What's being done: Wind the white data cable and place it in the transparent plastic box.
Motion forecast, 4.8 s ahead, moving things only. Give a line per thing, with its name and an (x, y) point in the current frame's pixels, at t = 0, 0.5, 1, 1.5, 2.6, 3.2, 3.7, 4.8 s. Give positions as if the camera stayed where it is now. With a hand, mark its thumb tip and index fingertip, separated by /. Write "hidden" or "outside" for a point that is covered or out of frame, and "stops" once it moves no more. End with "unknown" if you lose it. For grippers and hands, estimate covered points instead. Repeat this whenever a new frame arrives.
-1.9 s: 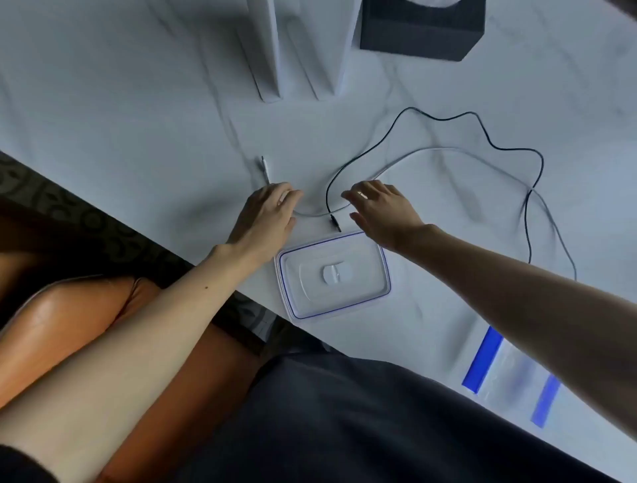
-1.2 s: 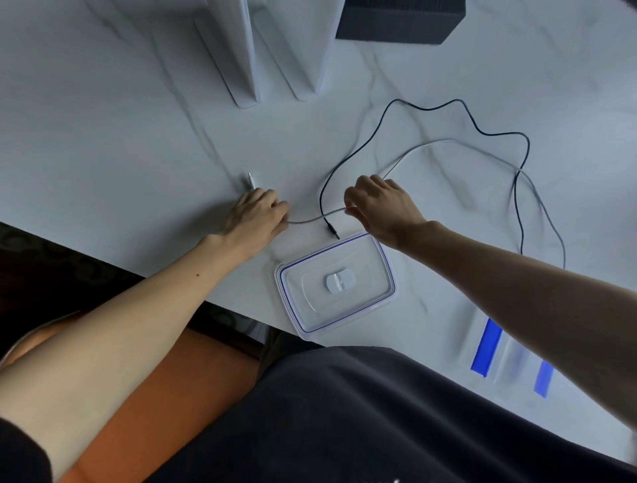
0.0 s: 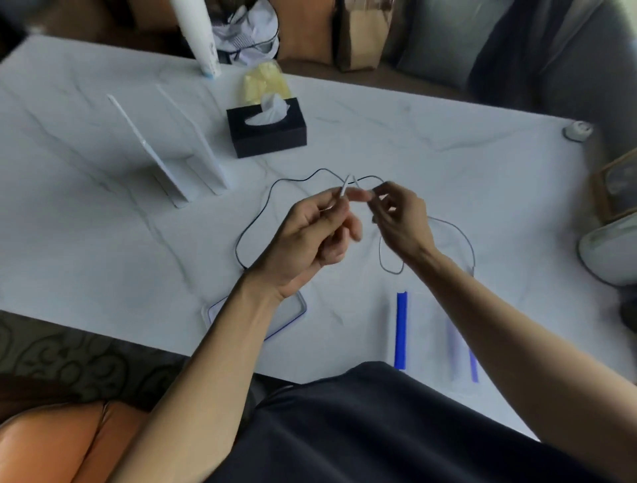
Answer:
white data cable: (372, 199) (395, 237) (412, 153) (399, 121) (418, 164) (365, 71) (396, 154) (403, 140)
left hand: (354, 204)/(373, 198) (400, 165)/(400, 143) (431, 141)/(467, 150) (446, 27)/(494, 0) outside/(512, 123) outside (426, 23)/(458, 119) (430, 2)/(471, 69)
right hand: (372, 195)/(372, 207) (423, 251)/(415, 246) (457, 120)/(467, 103) (433, 91)/(440, 117) (467, 23)/(480, 28) (429, 138)/(431, 157) (480, 128)/(457, 138) (463, 227)/(459, 227)

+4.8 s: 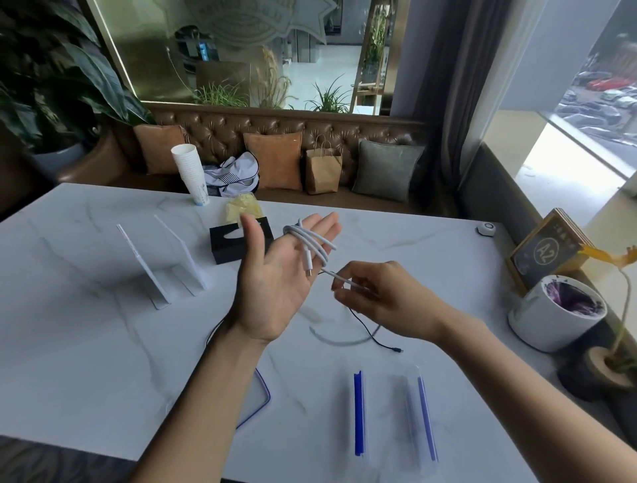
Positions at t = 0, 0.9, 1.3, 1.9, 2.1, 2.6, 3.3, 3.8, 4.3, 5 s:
white data cable: (311, 244) (279, 255) (322, 294) (278, 249) (286, 254) (330, 283) (332, 270) (340, 269) (346, 266) (348, 271)
left hand: (250, 203)/(321, 209) (312, 265)/(324, 238) (333, 289)/(359, 287) (300, 244)/(313, 218) (313, 252)/(321, 233) (354, 282)/(346, 311) (324, 250)/(326, 289) (330, 248)/(333, 273) (335, 247)/(337, 268) (326, 244)/(340, 235)
right hand: (338, 293)/(338, 294) (343, 274)/(340, 278) (330, 250)/(338, 243) (323, 293)/(315, 300) (331, 298)/(333, 303) (337, 242)/(348, 227) (340, 258)/(322, 247) (340, 251)/(331, 246) (347, 261)/(343, 251) (352, 261)/(342, 240)

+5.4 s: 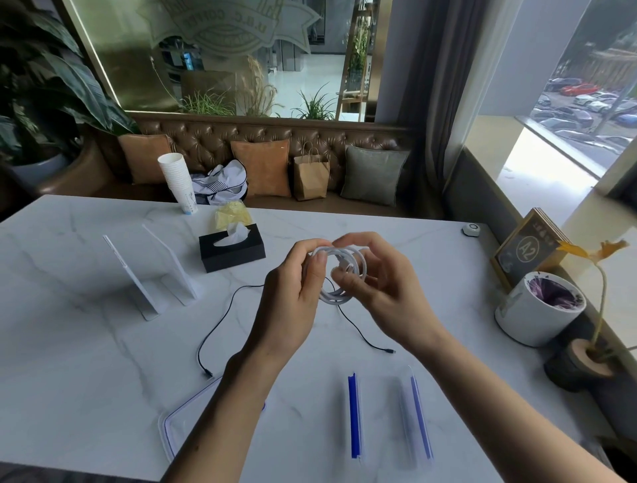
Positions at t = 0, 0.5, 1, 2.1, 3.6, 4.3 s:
white data cable: (339, 275) (350, 288) (354, 292) (378, 331) (378, 390) (375, 386)
left hand: (319, 252)/(330, 246) (333, 271)/(345, 265) (337, 275)/(354, 270) (367, 311)/(373, 308) (382, 398)/(381, 403) (372, 381)/(383, 391)
right hand: (336, 269)/(334, 255) (359, 259)/(359, 264) (391, 237)/(376, 249) (393, 319)/(381, 318) (391, 378)/(395, 381) (386, 375)/(385, 378)

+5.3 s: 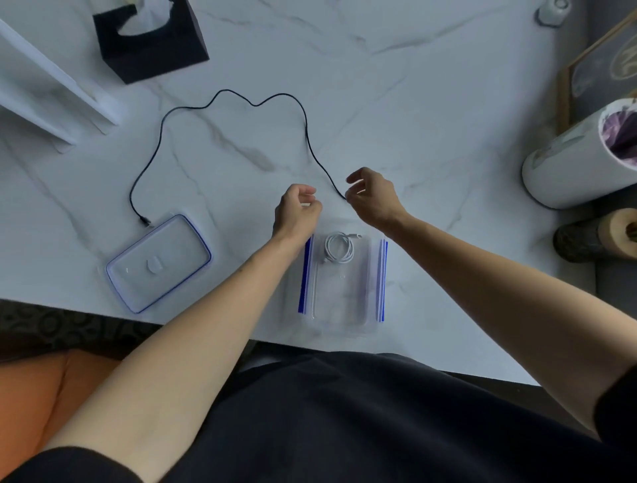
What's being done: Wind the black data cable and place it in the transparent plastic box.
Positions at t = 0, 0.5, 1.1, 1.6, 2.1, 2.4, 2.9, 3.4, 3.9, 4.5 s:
black data cable: (229, 91) (237, 96) (235, 90) (254, 112) (300, 123) (273, 111) (233, 162) (217, 123) (207, 103) (199, 126)
left hand: (315, 200)/(312, 190) (324, 175)/(315, 178) (319, 162)/(324, 170) (304, 160)/(315, 178) (240, 195)/(263, 218) (190, 213)/(227, 209) outside/(31, 3) outside/(118, 164) outside outside/(129, 94)
right hand: (353, 193)/(348, 184) (345, 197)/(350, 190) (336, 184)/(332, 187) (323, 145)/(310, 125) (295, 120)/(289, 131) (236, 113)/(235, 125) (123, 190)/(149, 197) outside/(4, 54) (110, 117)/(114, 148) (45, 130)/(76, 130)

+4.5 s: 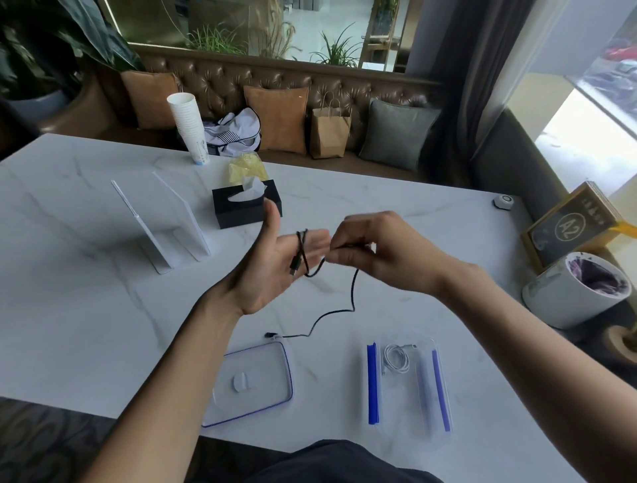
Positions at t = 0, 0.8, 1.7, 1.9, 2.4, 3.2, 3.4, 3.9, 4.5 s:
black data cable: (305, 256) (297, 230) (317, 276) (319, 279) (290, 232) (324, 290) (322, 271) (297, 226) (322, 270)
left hand: (272, 201)/(340, 236) (222, 190)/(323, 193) (284, 211)/(355, 274) (280, 204)/(376, 276) (223, 194)/(309, 193) (288, 212)/(379, 300) (265, 196)/(383, 249) (262, 199)/(316, 195) (299, 210)/(352, 289)
right hand: (328, 250)/(333, 251) (322, 255)/(322, 276) (331, 241)/(328, 233) (326, 236)/(336, 232) (329, 272)/(332, 287) (328, 236)/(341, 242) (330, 250)/(339, 257) (330, 272)/(321, 267) (326, 243)/(337, 222)

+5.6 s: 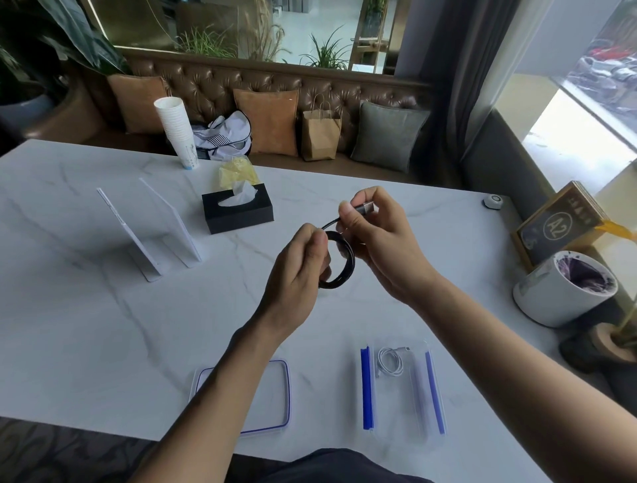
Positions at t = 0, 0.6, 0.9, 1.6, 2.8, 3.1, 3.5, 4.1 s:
black data cable: (336, 260) (331, 240) (334, 234) (349, 219) (361, 216) (359, 213) (361, 214) (366, 221)
left hand: (320, 228)/(318, 258) (315, 211)/(315, 242) (318, 206)/(324, 233) (337, 193)/(343, 220) (348, 188)/(358, 208) (346, 188)/(355, 211) (349, 186)/(342, 218) (353, 195)/(354, 224)
right hand: (341, 207)/(348, 211) (344, 221)/(341, 235) (351, 216)/(342, 224) (360, 220)/(353, 201) (360, 217)/(355, 191) (363, 206)/(361, 202) (385, 197)/(377, 196) (412, 183)/(406, 187)

